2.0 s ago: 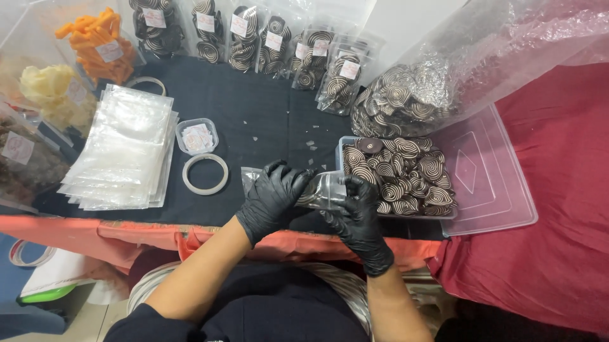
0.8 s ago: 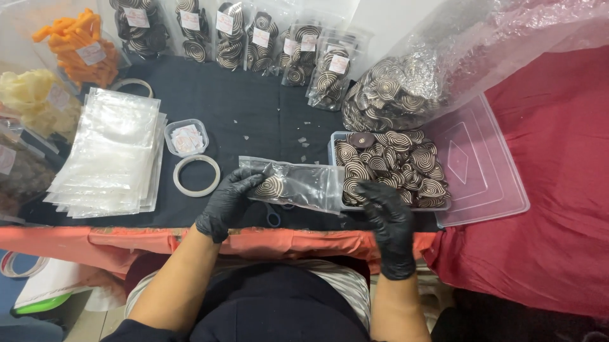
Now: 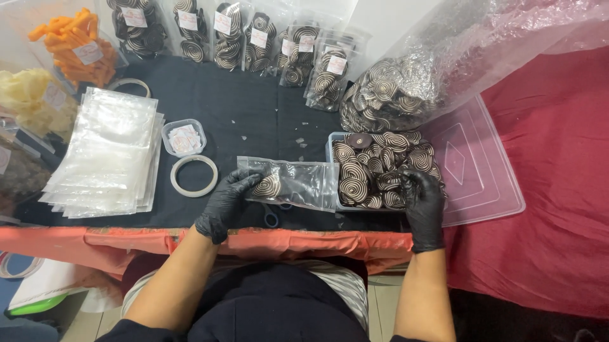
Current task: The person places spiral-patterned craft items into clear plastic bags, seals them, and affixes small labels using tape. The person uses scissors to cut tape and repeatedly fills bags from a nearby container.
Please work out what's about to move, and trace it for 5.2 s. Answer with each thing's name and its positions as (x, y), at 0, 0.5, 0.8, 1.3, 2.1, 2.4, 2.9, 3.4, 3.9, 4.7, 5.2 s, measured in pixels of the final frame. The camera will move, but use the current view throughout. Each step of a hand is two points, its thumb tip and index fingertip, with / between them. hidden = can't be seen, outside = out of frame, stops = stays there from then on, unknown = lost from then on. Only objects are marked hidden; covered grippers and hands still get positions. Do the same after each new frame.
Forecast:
clear plastic zip bag: (287, 183) (291, 190) (292, 188) (295, 192) (277, 185) (272, 186) stops
brown spiral-patterned disc: (266, 186) (270, 192) (271, 193) (271, 194) (255, 188) stops
brown spiral-patterned disc: (390, 180) (327, 192) (304, 195) (288, 195) (270, 189) stops
brown spiral-patterned disc: hidden hidden hidden hidden hidden hidden hidden hidden hidden (390, 167) (366, 180)
left hand: (260, 173)/(260, 169) (265, 180)/(262, 178) (271, 180)/(267, 182) (268, 182)/(262, 181) (253, 174)/(250, 171) (247, 176)/(246, 171) stops
right hand: (403, 177)/(406, 171) (338, 197)/(342, 184) (323, 183)/(332, 179) (315, 209)/(310, 198) (386, 186)/(389, 177) (424, 190)/(434, 182) (420, 205)/(427, 193) (413, 169)/(421, 153) (384, 194)/(390, 181) (405, 168)/(405, 162) (380, 185)/(384, 178)

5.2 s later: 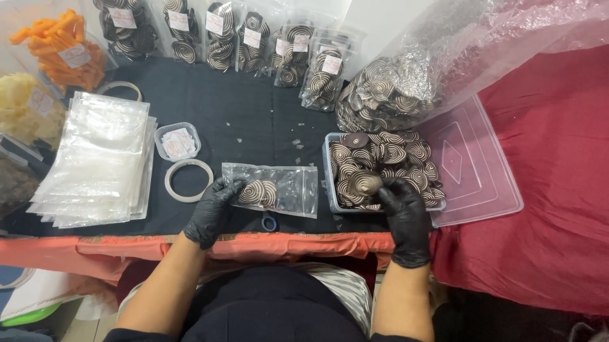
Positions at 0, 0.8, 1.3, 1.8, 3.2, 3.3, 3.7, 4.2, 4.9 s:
clear plastic zip bag: (269, 189) (278, 196) (278, 195) (279, 194) (285, 190) (286, 190) (280, 196) (275, 190) (292, 204)
brown spiral-patterned disc: (250, 192) (258, 200) (258, 199) (257, 199) (265, 180) (266, 180) (262, 185) (253, 181) (271, 205)
brown spiral-patterned disc: (266, 194) (273, 201) (275, 200) (273, 200) (276, 193) (278, 194) (271, 198) (263, 198) (284, 216)
brown spiral-patterned disc: (365, 183) (298, 201) (294, 198) (290, 194) (294, 194) (297, 193) (288, 202) (282, 200) (301, 203)
left hand: (245, 181)/(242, 180) (257, 189)/(253, 188) (255, 189)/(250, 189) (267, 208)/(256, 190) (262, 192)/(257, 186) (260, 194)/(254, 190) (259, 201)/(254, 195) (259, 189)/(256, 187) (271, 209)/(263, 155)
right hand: (380, 188)/(384, 181) (312, 211)/(317, 203) (309, 207)/(313, 200) (306, 206)/(310, 197) (319, 196)/(317, 189) (320, 199)/(320, 188) (292, 215)/(289, 207) (293, 215)/(286, 198) (318, 203)/(314, 196)

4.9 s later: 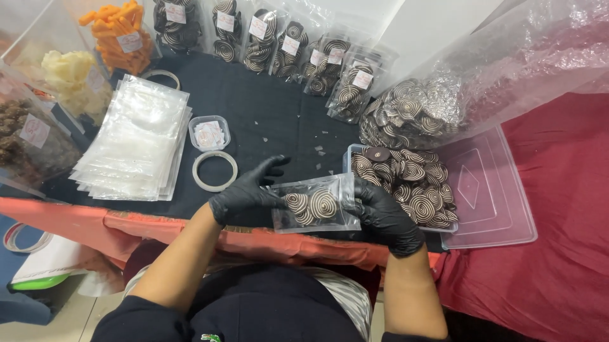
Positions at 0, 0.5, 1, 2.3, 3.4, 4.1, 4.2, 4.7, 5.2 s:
clear plastic zip bag: (314, 204) (310, 204) (309, 208) (309, 217) (304, 218) (302, 222) (301, 223) (288, 223) (294, 228)
brown spiral-patterned disc: (294, 202) (291, 204) (290, 211) (288, 216) (282, 224) (278, 233) (277, 235) (262, 235) (268, 240)
brown spiral-patterned disc: (304, 215) (302, 211) (301, 218) (294, 225) hidden hidden hidden hidden hidden
brown spiral-patterned disc: (323, 204) (316, 204) (322, 208) (317, 219) (308, 221) (305, 222) (304, 222) (286, 226) (295, 232)
left hand: (293, 206)/(290, 154) (293, 212)/(297, 189) (287, 216)/(292, 203) (286, 219)/(288, 209) (281, 217)/(288, 209) (287, 226)/(294, 214) (291, 229)/(296, 218) (292, 218)/(290, 212) (275, 233)/(278, 224)
right hand: (341, 205)/(336, 198) (329, 210)/(331, 202) (338, 211)/(343, 203) (333, 224)/(333, 195) (329, 225)/(330, 199) (322, 221)/(329, 214) (320, 224)/(326, 215) (310, 223)/(312, 215) (322, 225)/(317, 224)

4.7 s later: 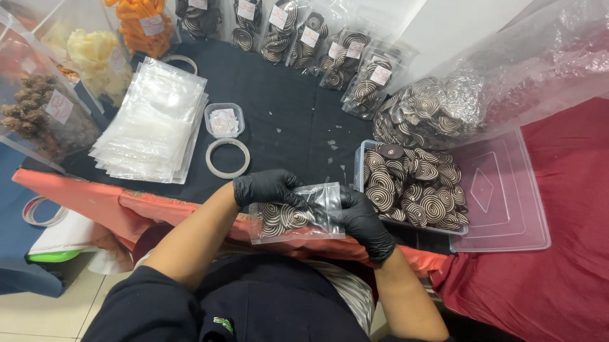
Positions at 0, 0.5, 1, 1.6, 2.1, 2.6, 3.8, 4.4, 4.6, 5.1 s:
clear plastic zip bag: (297, 213) (302, 218) (302, 214) (295, 195) (299, 197) (301, 199) (304, 199) stops
brown spiral-patterned disc: (270, 222) (276, 228) (276, 225) (273, 213) (278, 216) (280, 218) (283, 217) stops
brown spiral-patterned disc: (294, 216) (303, 222) (298, 210) (291, 193) (293, 195) (296, 196) (299, 196) stops
brown spiral-patterned disc: hidden hidden hidden hidden hidden hidden hidden (403, 177) (426, 177) (364, 187)
left hand: (301, 208)/(299, 202) (283, 222)/(286, 213) (285, 223)/(285, 212) (291, 213)/(293, 198) (291, 213)/(295, 199) (294, 213)/(297, 200) (296, 213)/(298, 201) (298, 214)/(300, 201) (297, 210)/(297, 198) (294, 212)/(294, 201)
right hand: (318, 214)/(321, 206) (331, 217)/(326, 215) (329, 209)/(324, 200) (406, 196)/(409, 185) (425, 197)/(427, 186) (392, 199)/(403, 198) (391, 193)/(392, 180) (405, 179)/(409, 172) (424, 171)/(427, 158) (367, 186)/(369, 176)

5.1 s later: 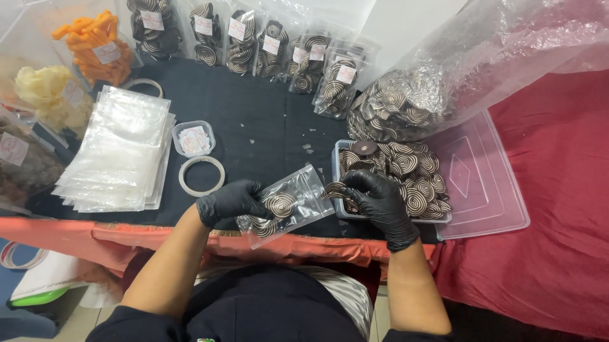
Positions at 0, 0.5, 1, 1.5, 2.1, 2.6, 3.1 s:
clear plastic zip bag: (285, 205) (287, 211) (288, 217) (282, 212) (279, 219) (281, 214) (286, 212)
brown spiral-patterned disc: (279, 204) (283, 212) (285, 216) (278, 211) (274, 215) (275, 210) (280, 210)
brown spiral-patterned disc: (337, 190) (331, 196) (316, 219) (300, 215) (292, 226) (295, 217) (299, 216)
brown spiral-patterned disc: hidden hidden hidden (393, 195) (393, 195) (393, 195) (349, 186)
right hand: (340, 188)/(341, 178) (339, 193)/(334, 189) (322, 208)/(323, 201) (299, 205)/(303, 195) (300, 219)/(299, 212) (392, 210)/(394, 189) (355, 198)/(365, 170)

